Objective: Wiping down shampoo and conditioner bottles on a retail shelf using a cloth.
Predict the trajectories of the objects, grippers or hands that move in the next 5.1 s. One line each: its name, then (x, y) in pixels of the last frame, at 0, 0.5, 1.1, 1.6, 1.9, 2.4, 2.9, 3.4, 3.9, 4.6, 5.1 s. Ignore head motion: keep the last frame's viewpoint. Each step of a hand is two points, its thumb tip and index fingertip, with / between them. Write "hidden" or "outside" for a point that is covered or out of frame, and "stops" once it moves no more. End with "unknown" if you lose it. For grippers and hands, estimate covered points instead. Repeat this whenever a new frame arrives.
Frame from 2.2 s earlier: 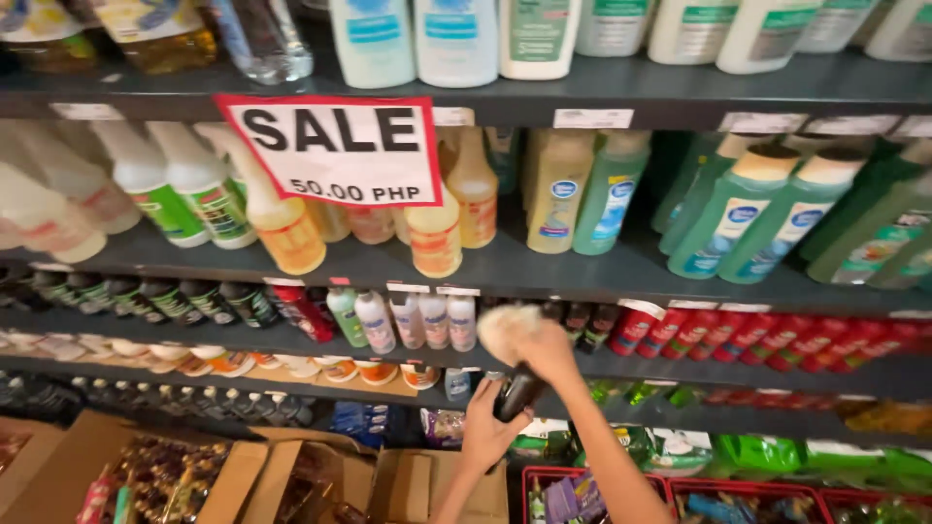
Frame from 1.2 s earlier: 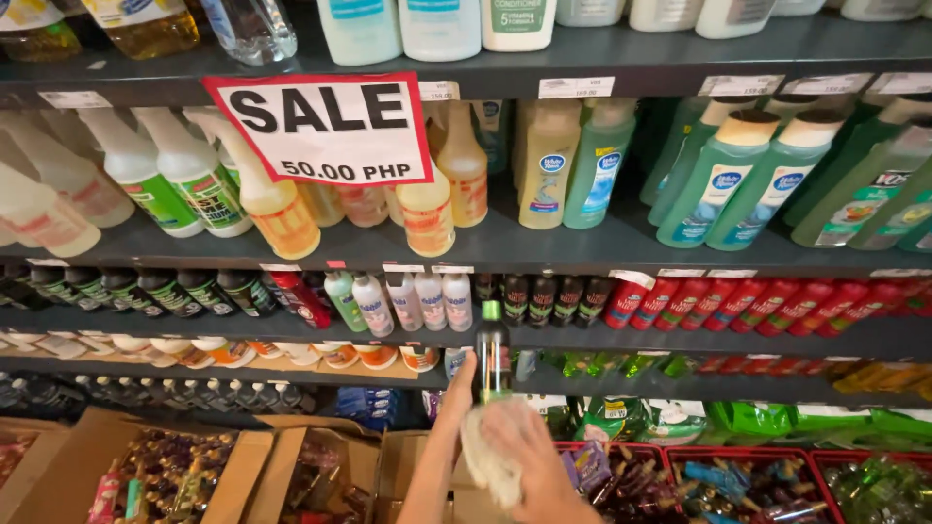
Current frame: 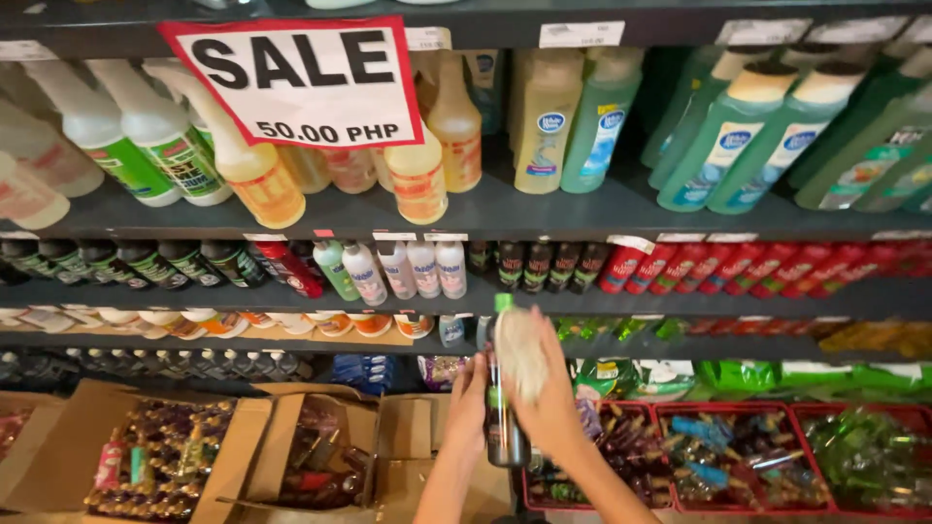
cream wiping cloth: (520, 354) (524, 382) (498, 455) (508, 453) (513, 359) (520, 332) (512, 416) (524, 363) (562, 318) (516, 342) (511, 321)
black bottle with green cap: (504, 400) (505, 393) (515, 371) (502, 363) (509, 403) (514, 396) (488, 383) (515, 426) (541, 371) (491, 284) (492, 259)
left hand: (477, 361)/(491, 360) (494, 370)/(500, 368) (486, 381)/(493, 374) (483, 363)/(504, 370) (479, 365)/(501, 363) (484, 357)/(510, 363) (462, 361)/(494, 362) (502, 380)/(518, 378) (540, 409)/(516, 367) (500, 310)/(480, 285) (503, 291)/(481, 278)
right hand: (506, 395)/(531, 338) (511, 406)/(529, 355) (501, 463)/(501, 418) (510, 458)/(513, 412) (504, 381)/(518, 331) (513, 354)/(520, 317) (508, 438)/(508, 393) (522, 385)/(522, 336) (557, 328)/(549, 322) (526, 333)/(516, 329) (513, 312)/(504, 310)

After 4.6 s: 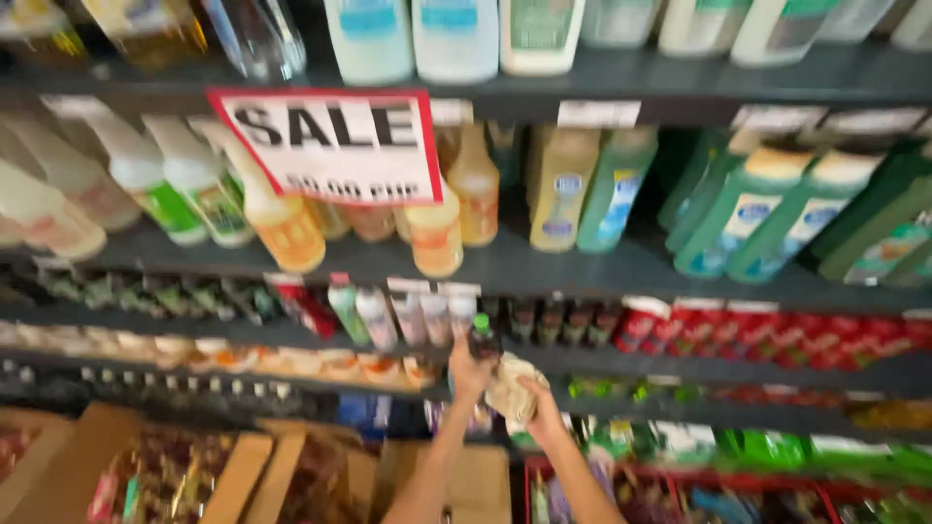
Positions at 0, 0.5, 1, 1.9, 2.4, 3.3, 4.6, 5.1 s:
cream wiping cloth: (513, 390) (508, 368) (509, 366) outside outside outside (464, 426) (470, 438)
black bottle with green cap: (482, 342) (484, 318) (484, 321) (450, 321) stops
pale pink shampoo bottle: (462, 314) (462, 314) (462, 314) (462, 314) (462, 314) (462, 314) (457, 314) (437, 349)
left hand: (496, 358)/(475, 333) (498, 339)/(476, 325) (494, 338)/(476, 339) outside outside/(440, 523) (412, 517)/(415, 508) (473, 329)/(450, 304) (454, 362)/(436, 329)
right hand: (522, 381)/(512, 376) (509, 359)/(500, 357) (509, 356)/(500, 351) outside outside outside (466, 425)/(475, 415) (485, 436)/(485, 422)

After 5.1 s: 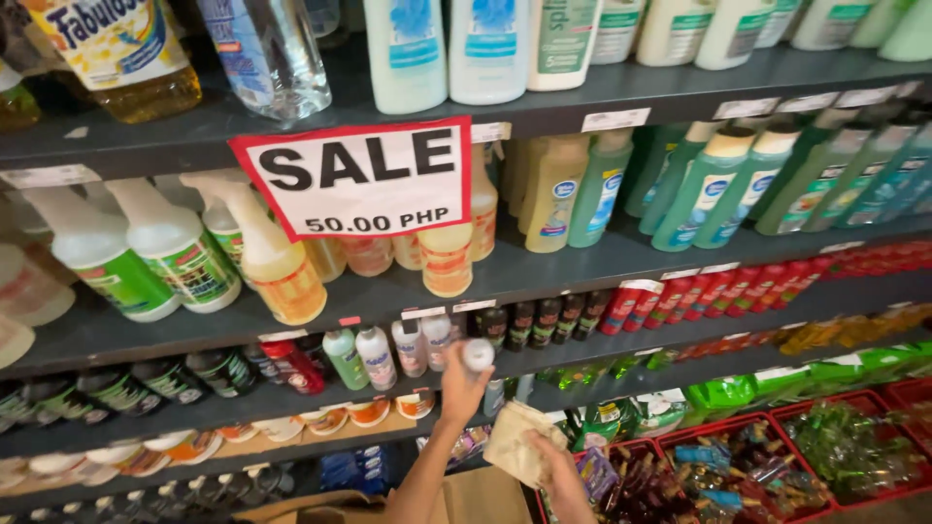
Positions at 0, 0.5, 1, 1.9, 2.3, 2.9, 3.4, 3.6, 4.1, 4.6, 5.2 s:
cream wiping cloth: (520, 442) (495, 451) (502, 436) (497, 439) outside (491, 466) (481, 480) (473, 517) (482, 485) outside (459, 472)
pale pink shampoo bottle: (476, 360) (482, 522) (459, 518) (472, 505) (475, 465) (459, 485) (458, 483) (458, 479) (467, 495) (451, 459) (440, 484)
left hand: (491, 370)/(467, 341) (512, 484)/(490, 434) (460, 448)/(462, 430) (459, 466)/(489, 475) (458, 461)/(493, 470) (456, 462)/(475, 449) (453, 452)/(474, 457) (448, 456)/(467, 459) (456, 460)/(485, 463) (435, 462)/(471, 459) (433, 465)/(455, 456)
right hand: (537, 437)/(528, 425) (497, 468)/(490, 423) (489, 455)/(489, 425) (485, 459)/(489, 423) outside/(465, 501) (474, 493)/(493, 431) (482, 493)/(488, 444) outside/(462, 484) (475, 495)/(472, 444) outside/(459, 480) (453, 506)/(459, 448)

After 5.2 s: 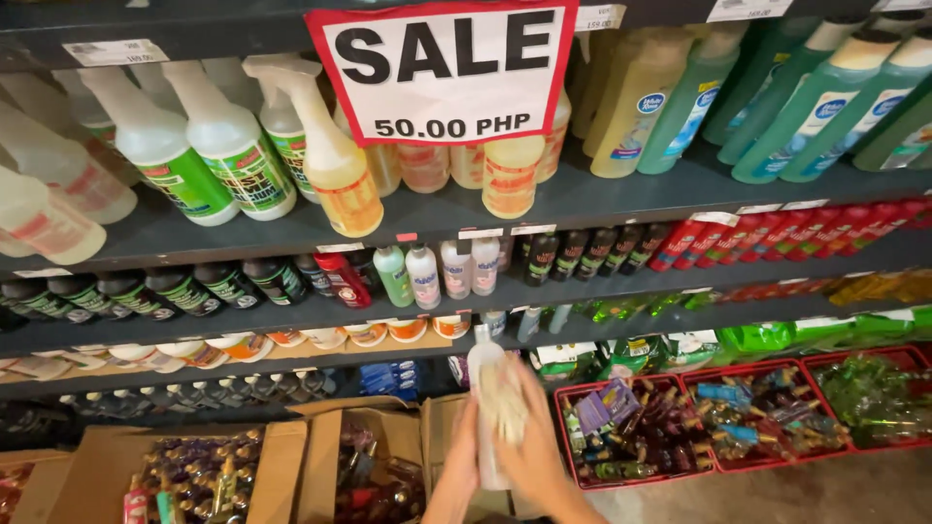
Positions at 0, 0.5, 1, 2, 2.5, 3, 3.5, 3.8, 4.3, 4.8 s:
cream wiping cloth: (502, 400) (506, 406) (512, 399) (532, 380) (516, 398) (545, 401) (531, 335) (536, 362) (525, 334) (537, 307)
pale pink shampoo bottle: (489, 410) (495, 410) (501, 416) (515, 442) (492, 424) (475, 410) (504, 412) (495, 363) (517, 281) (523, 259)
left hand: (472, 394)/(493, 387) (473, 396)/(497, 398) (484, 399)/(501, 400) (485, 396)/(513, 399) (475, 384)/(500, 384) (462, 390)/(477, 386) (523, 419)/(499, 387) (509, 371)/(489, 346) (530, 291)/(510, 270) (527, 281)/(502, 256)
right hand: (497, 431)/(503, 378) (501, 430)/(509, 377) (503, 426)/(514, 373) (517, 412)/(538, 352) (509, 420)/(514, 380) (530, 415)/(536, 381) (525, 336)/(517, 333) (529, 357)/(521, 350) (530, 313)/(515, 312) (524, 292)/(509, 293)

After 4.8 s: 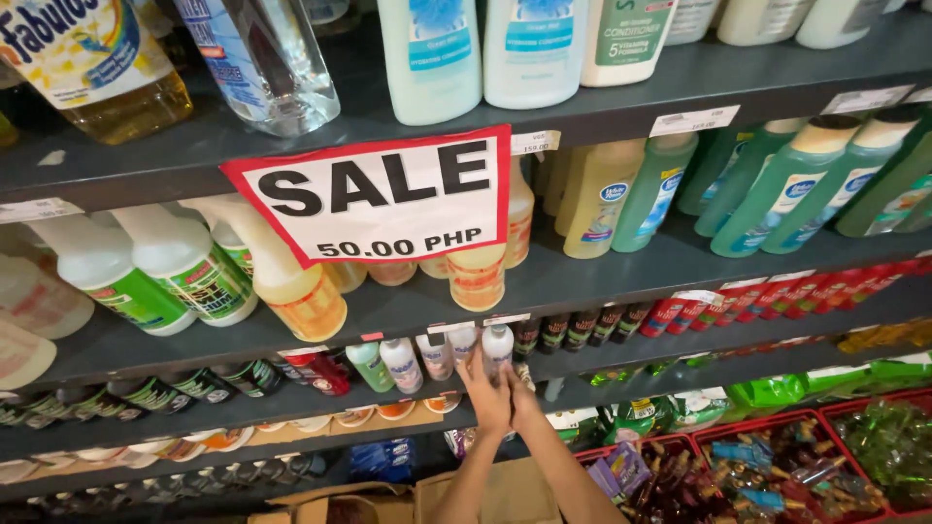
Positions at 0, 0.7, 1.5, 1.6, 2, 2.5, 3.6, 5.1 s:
cream wiping cloth: (521, 381) (508, 376) (495, 432) (494, 453) (516, 480) (544, 474) (489, 479) outside
pale pink shampoo bottle: (497, 351) (487, 353) (484, 371) stops
pale pink shampoo bottle: (463, 345) (463, 345) (460, 359) (459, 359) (464, 378) (468, 465) outside (466, 521)
left hand: (505, 366)/(478, 340) (487, 371)/(482, 361) (479, 351)/(448, 344) (477, 354)/(448, 341) (479, 381)/(447, 354) (464, 443)/(454, 421) (451, 513)/(476, 513) (438, 505)/(470, 495)
right hand: (507, 366)/(492, 366) (494, 364)/(486, 369) (503, 421)/(495, 417) (507, 440)/(496, 434) (536, 473)/(519, 465) (542, 488)/(536, 453) (482, 503)/(489, 455) outside/(499, 468)

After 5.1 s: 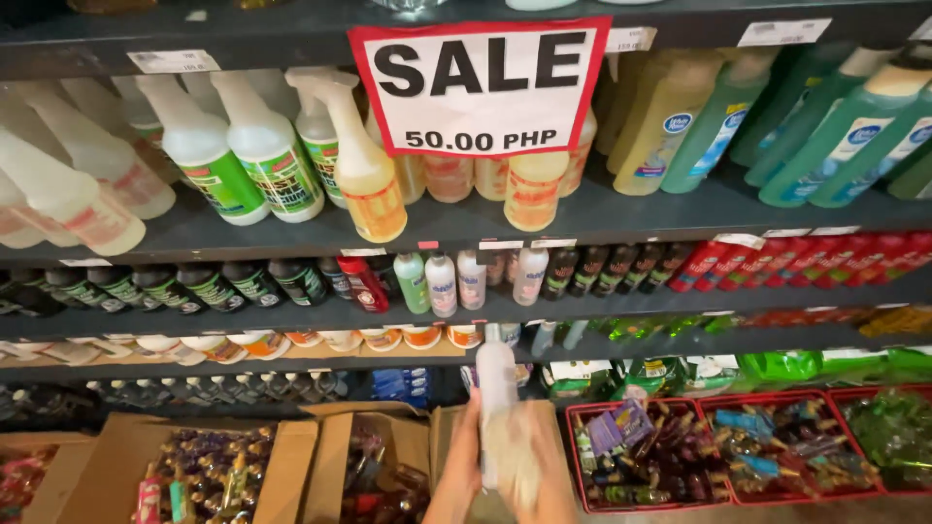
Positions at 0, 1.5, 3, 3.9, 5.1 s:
cream wiping cloth: (511, 451) (539, 362) (509, 384) (516, 394) (515, 320)
pale pink shampoo bottle: (497, 403) (509, 406) (504, 441) (497, 346) (489, 289)
left hand: (472, 390)/(499, 389) (499, 400)/(507, 397) (522, 434)/(501, 388) (509, 360)/(488, 324) (499, 302)/(472, 283)
right hand: (509, 401)/(535, 352) (525, 386)/(532, 361) (513, 397)/(509, 361) (527, 371)/(511, 372) (503, 312)/(498, 316)

